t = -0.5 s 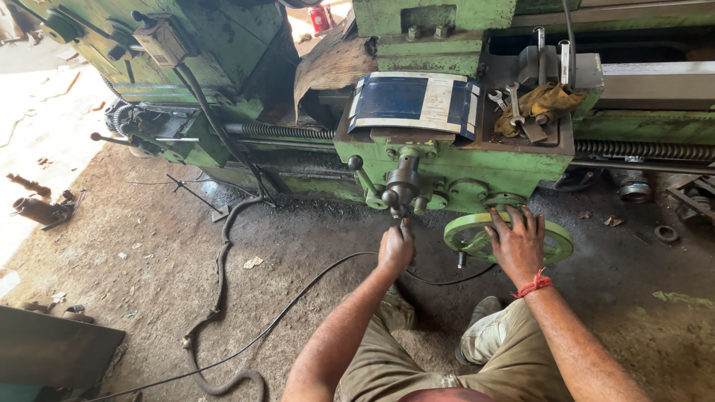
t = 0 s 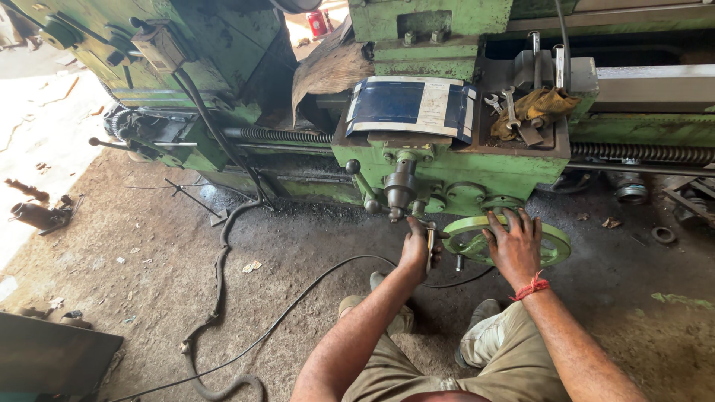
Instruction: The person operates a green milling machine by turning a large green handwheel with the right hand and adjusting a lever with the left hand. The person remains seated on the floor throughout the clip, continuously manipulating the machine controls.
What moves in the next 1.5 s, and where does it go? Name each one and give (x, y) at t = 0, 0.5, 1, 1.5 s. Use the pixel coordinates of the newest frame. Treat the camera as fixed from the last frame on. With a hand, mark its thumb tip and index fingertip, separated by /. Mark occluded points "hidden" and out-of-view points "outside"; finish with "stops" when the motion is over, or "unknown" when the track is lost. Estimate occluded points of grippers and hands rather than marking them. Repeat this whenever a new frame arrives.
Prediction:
metal ball crank handle: (402, 214) (401, 216) (391, 209) (384, 218)
left hand: (409, 214)/(441, 234) (415, 201)/(438, 221) (395, 205)/(391, 212) (358, 223)/(350, 229)
right hand: (484, 233)/(489, 213) (481, 238)/(486, 217) (492, 256)/(493, 238) (481, 264)/(479, 249)

